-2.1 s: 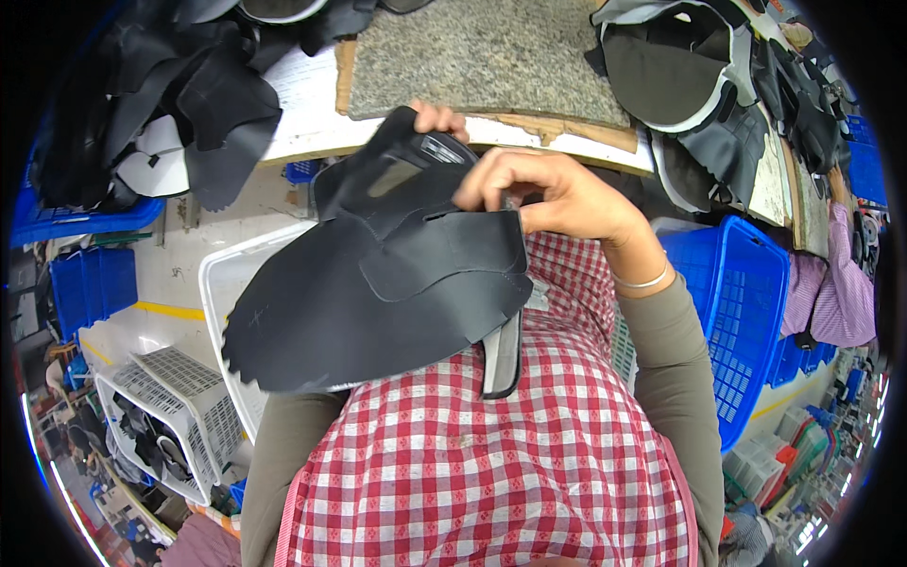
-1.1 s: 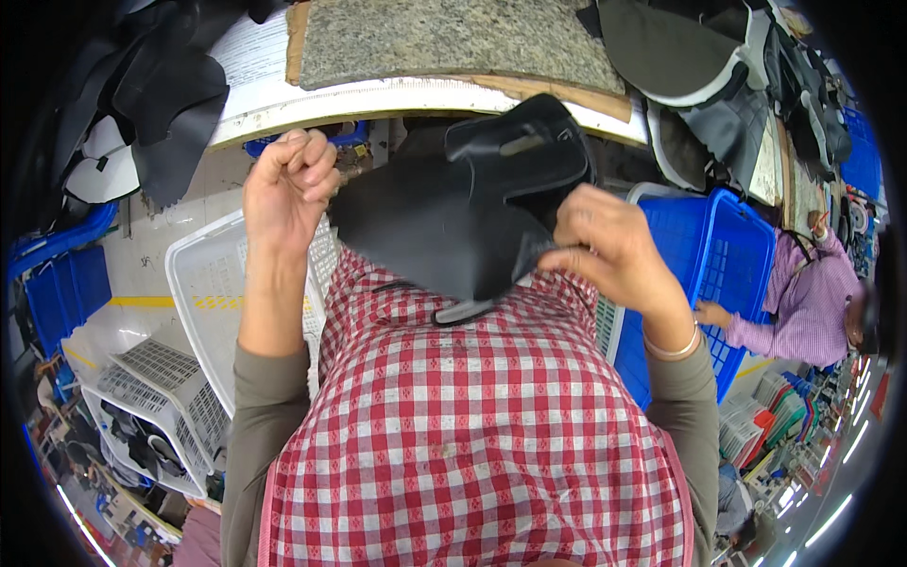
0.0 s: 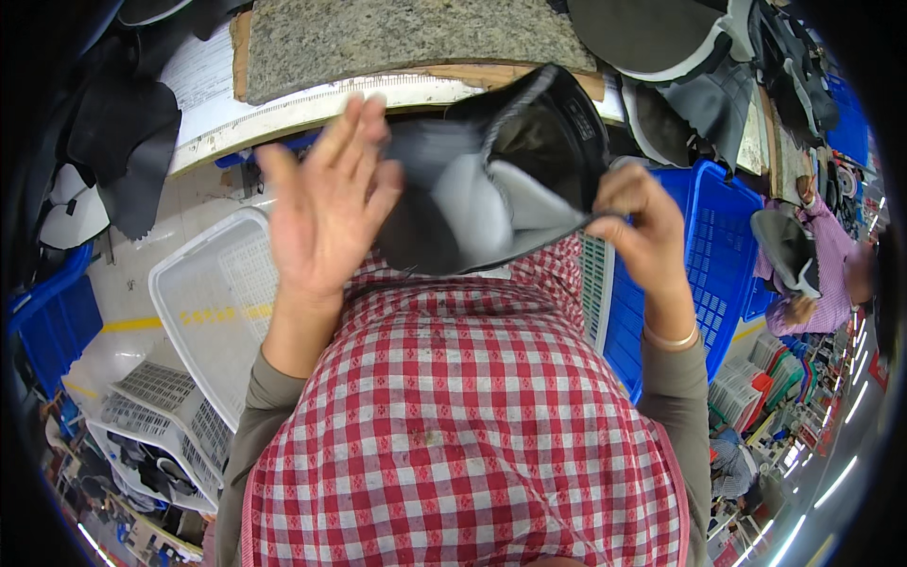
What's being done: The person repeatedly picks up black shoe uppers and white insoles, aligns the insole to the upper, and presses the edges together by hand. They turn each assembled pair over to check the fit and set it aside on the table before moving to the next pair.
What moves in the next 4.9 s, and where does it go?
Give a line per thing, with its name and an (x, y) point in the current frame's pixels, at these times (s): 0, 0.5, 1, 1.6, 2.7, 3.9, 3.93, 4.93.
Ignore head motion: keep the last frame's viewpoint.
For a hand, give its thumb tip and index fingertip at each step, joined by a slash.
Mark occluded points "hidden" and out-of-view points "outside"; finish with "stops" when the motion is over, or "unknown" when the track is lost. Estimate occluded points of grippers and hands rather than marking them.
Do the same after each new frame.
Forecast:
black shoe upper with white and olive lining: (489, 177) (443, 154) (445, 147) (437, 185) (500, 168) (461, 201) (460, 198) (451, 203)
left hand: (255, 154)/(339, 99) (366, 117)/(372, 116) (434, 195)/(452, 172) (408, 276)/(436, 244) (454, 199)/(446, 186) (489, 130)/(495, 115) (476, 128)/(487, 112) (460, 162)/(459, 171)
right hand: (579, 233)/(605, 218) (556, 220)/(574, 183) (550, 243)/(552, 211) (540, 261)/(541, 237) (556, 174)/(568, 161) (462, 178)/(459, 165) (461, 172)/(458, 155) (487, 212)/(489, 202)

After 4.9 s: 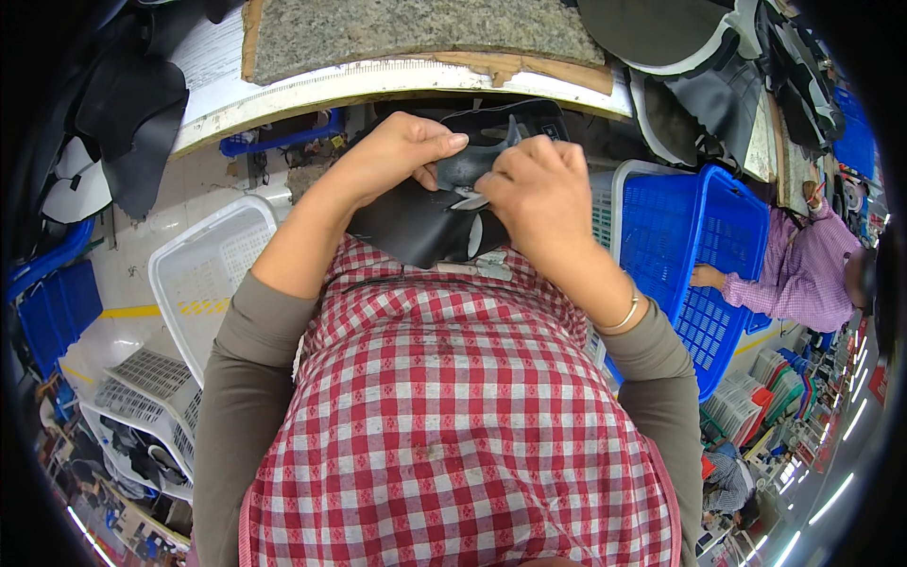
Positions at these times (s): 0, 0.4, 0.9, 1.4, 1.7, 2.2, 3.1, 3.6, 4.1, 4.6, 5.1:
black shoe upper with white and olive lining: (451, 191) (450, 195) (455, 194) (457, 197) (453, 197) (463, 191) (468, 189) (473, 186) (492, 188) (497, 188) (477, 183)
left hand: (462, 150)/(461, 161) (438, 176)/(450, 164) (451, 175)/(461, 161) (450, 180)/(464, 165) (455, 193)/(466, 178) (457, 193)/(461, 177) (490, 193)/(502, 165) (481, 186)/(494, 165) (495, 163)/(504, 151) (498, 158)/(502, 153) (513, 147)/(500, 153)
right hand: (487, 202)/(489, 191) (486, 181)/(492, 157) (486, 182)/(495, 159) (482, 182)/(494, 155) (481, 185)/(494, 156) (519, 184)/(532, 165) (524, 182)/(542, 167) (516, 180)/(541, 153) (514, 181)/(531, 167) (509, 181)/(523, 171) (496, 180)/(515, 170)

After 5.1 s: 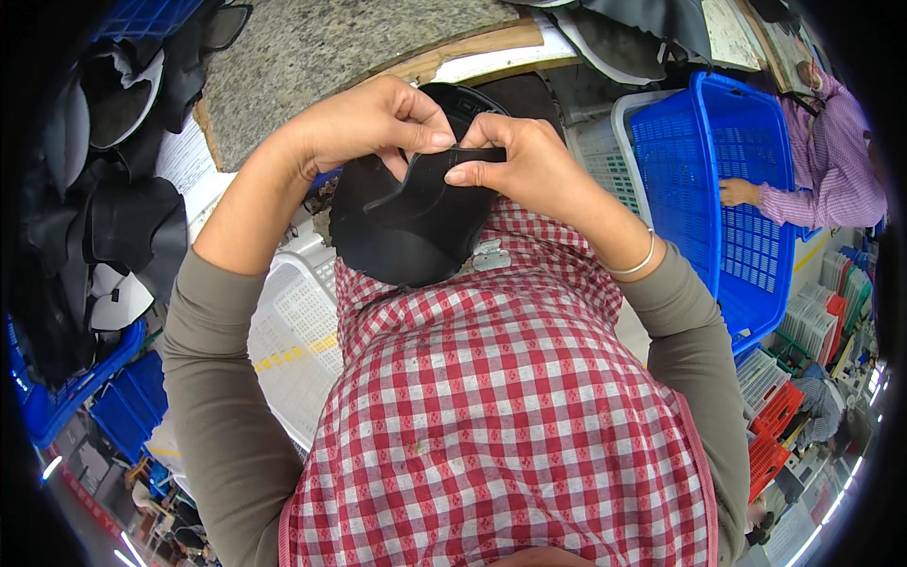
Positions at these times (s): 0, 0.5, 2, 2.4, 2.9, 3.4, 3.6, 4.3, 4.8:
black shoe upper with white and olive lining: outside outside outside outside outside (332, 41) (320, 53) (261, 40) (298, 35)
left hand: (448, 143)/(445, 152) (435, 141)/(429, 136) (97, 249)/(72, 211) unknown
right hand: (452, 177)/(469, 160) (451, 164)/(462, 150) (376, 98)/(355, 80) outside outside (420, 99)/(409, 90) (438, 105)/(429, 98) outside (430, 1)/outside

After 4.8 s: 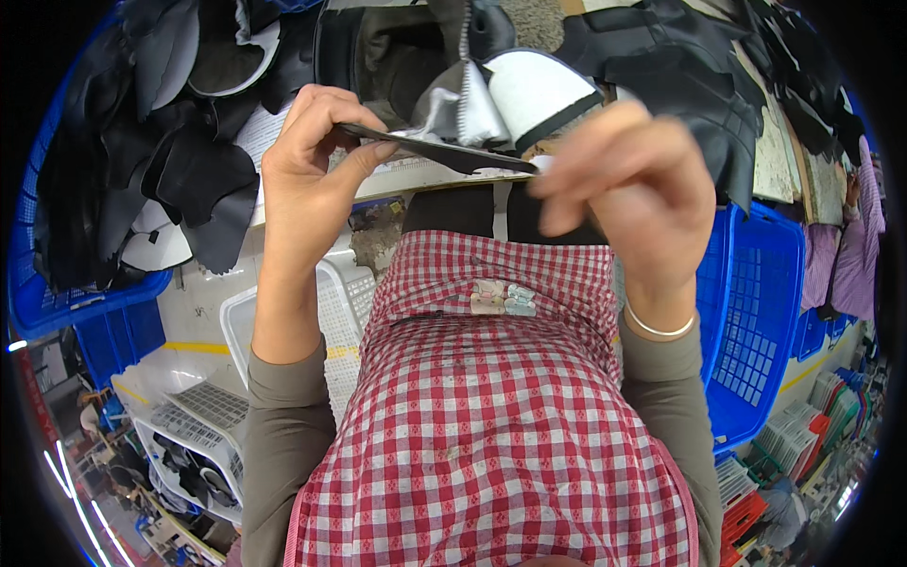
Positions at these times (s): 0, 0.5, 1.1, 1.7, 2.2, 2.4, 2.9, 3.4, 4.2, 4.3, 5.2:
black shoe upper with white and olive lining: (446, 92) (458, 99) (451, 126) (454, 163) (454, 132) (561, 34) (470, 42) (468, 59) (486, 281) (480, 285) (505, 261)
left hand: (384, 153)/(376, 127) (395, 163)/(384, 141) (374, 225)/(382, 205) (413, 266)/(419, 224) (399, 164)/(406, 136) (508, 124)/(576, 55) (440, 141)/(481, 104) (442, 109)/(471, 108) (436, 292)/(470, 304) (450, 313)/(471, 298) (498, 276)/(506, 264)
right hand: (594, 157)/(571, 100) (490, 135)/(492, 109) (490, 174)/(474, 165) (502, 216)/(493, 203) (499, 195)/(485, 167) (513, 50)/(509, 41) (511, 67)/(507, 66) (516, 80)/(512, 82) (540, 331)/(548, 320) (541, 334)/(549, 324) (518, 301)/(526, 281)

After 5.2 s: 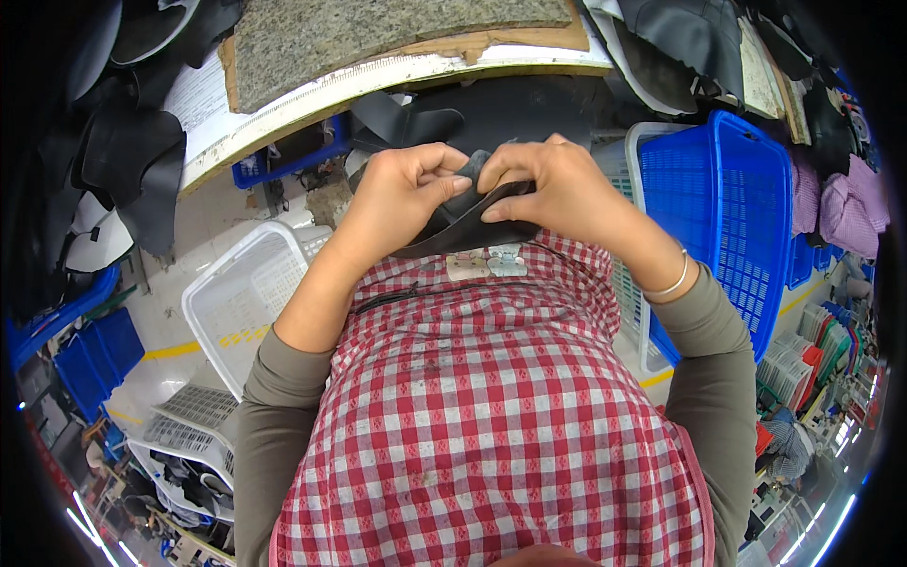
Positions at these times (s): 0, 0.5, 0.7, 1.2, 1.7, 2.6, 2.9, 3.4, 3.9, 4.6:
black shoe upper with white and olive lining: (468, 170) (470, 177) (471, 180) (472, 180) (461, 185) (452, 186) (438, 182) (444, 186) (433, 183) (426, 182)
left hand: (462, 187)/(470, 172) (463, 198)/(479, 177) (455, 202)/(477, 181) (456, 202)/(476, 180) (464, 192)/(465, 184) (402, 176)/(426, 167) (389, 173)/(418, 165) (404, 168)/(432, 159) (387, 171)/(409, 154) (407, 206)/(387, 162)
right hand: (490, 213)/(497, 188) (490, 194)/(515, 184) (486, 199)/(515, 187) (486, 198)/(511, 189) (495, 168)/(484, 127) (477, 219)/(473, 194) (462, 210)/(460, 189) (460, 203)/(463, 187) (450, 204)/(451, 189) (425, 214)/(439, 170)

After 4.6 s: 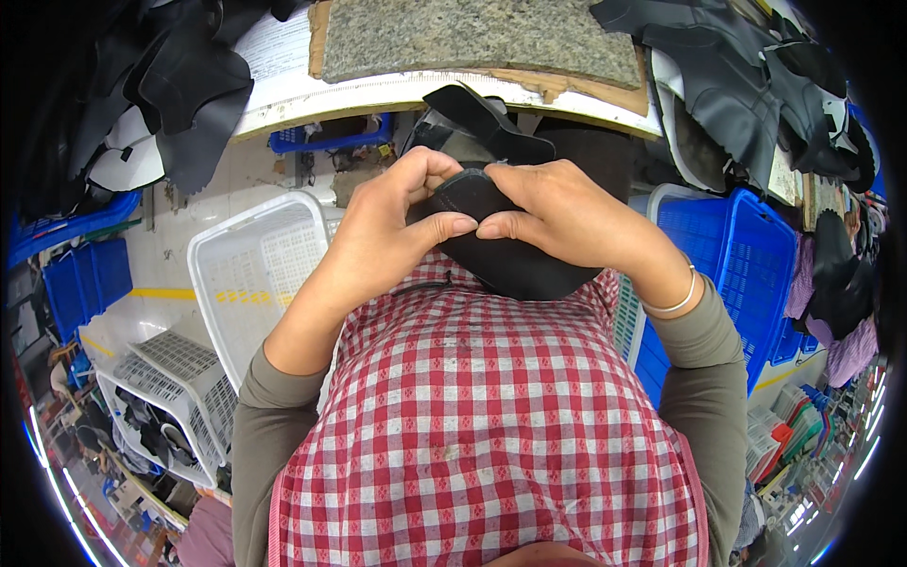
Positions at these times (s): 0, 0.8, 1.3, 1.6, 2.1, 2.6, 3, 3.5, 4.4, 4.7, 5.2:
black shoe upper with white and olive lining: (489, 206) (384, 204) (457, 220) (493, 213) (487, 185) (492, 164) (521, 168) (503, 160) (501, 227) (507, 204) (521, 201)
left hand: (467, 222)/(457, 177) (337, 71)/(334, 100) (372, 86)/(408, 81) (490, 186)/(499, 157) (377, 227)/(391, 219) (485, 187)/(468, 122) (485, 215)/(502, 197) (505, 178)/(528, 148) (452, 274)/(468, 259) (478, 240)/(499, 231) (505, 193)/(533, 135)
right hand: (482, 234)/(502, 198) (523, 226)/(539, 196) (581, 210)/(576, 169) (585, 241)/(576, 206) (571, 215)/(580, 180) (584, 192)/(580, 129) (590, 165)/(604, 127) (588, 200)/(594, 147) (582, 277)/(582, 245) (584, 261)/(581, 237) (557, 226)/(558, 216)

